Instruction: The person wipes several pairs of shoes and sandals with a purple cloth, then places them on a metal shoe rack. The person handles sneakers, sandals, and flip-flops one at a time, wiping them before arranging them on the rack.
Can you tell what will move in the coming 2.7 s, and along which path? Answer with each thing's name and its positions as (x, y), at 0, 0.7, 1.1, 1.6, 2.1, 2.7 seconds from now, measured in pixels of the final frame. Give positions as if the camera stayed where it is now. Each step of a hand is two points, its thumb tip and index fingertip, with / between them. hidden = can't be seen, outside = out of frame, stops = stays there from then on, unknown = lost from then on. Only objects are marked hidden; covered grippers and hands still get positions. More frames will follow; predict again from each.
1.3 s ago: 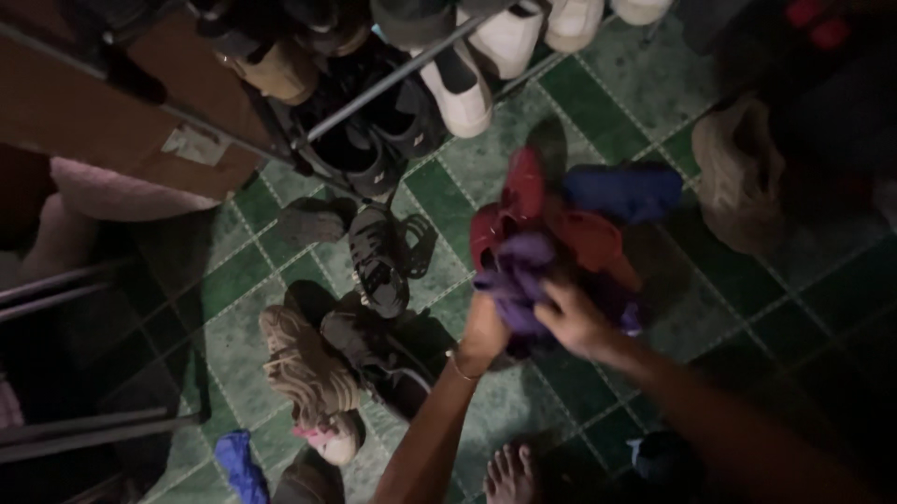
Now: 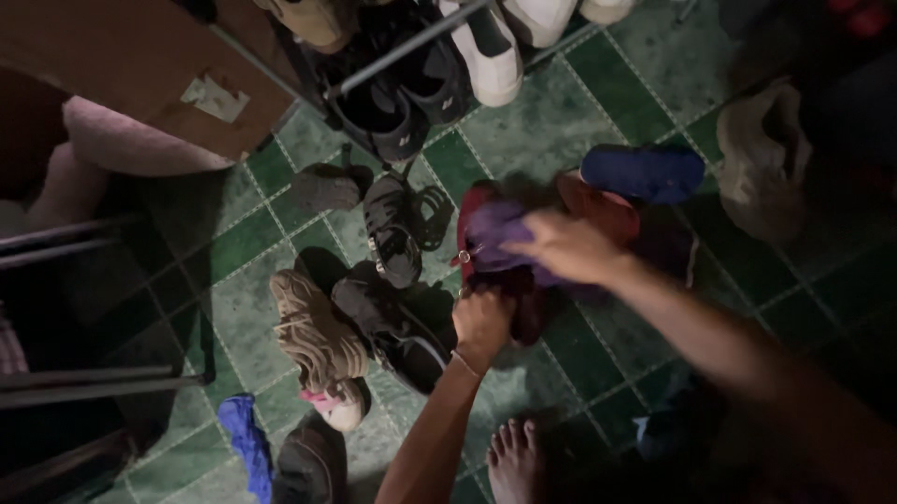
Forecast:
purple cloth: (500, 234) (481, 192) (498, 251) (561, 189) (438, 172) (462, 290)
dark red buckled shoe: (478, 245) (403, 353) stops
black sneaker: (390, 332) (390, 332) (382, 316) (473, 234) (476, 265) (510, 201)
left hand: (511, 295)/(500, 297) (492, 334)/(480, 315) (438, 369)/(419, 351) (490, 310)/(492, 298) (491, 315)/(495, 290) (536, 318)/(532, 311)
right hand: (530, 255)/(505, 248) (502, 219)/(475, 190) (512, 260)/(506, 261) (576, 184)/(570, 158) (447, 210)/(456, 198) (470, 303)/(475, 298)

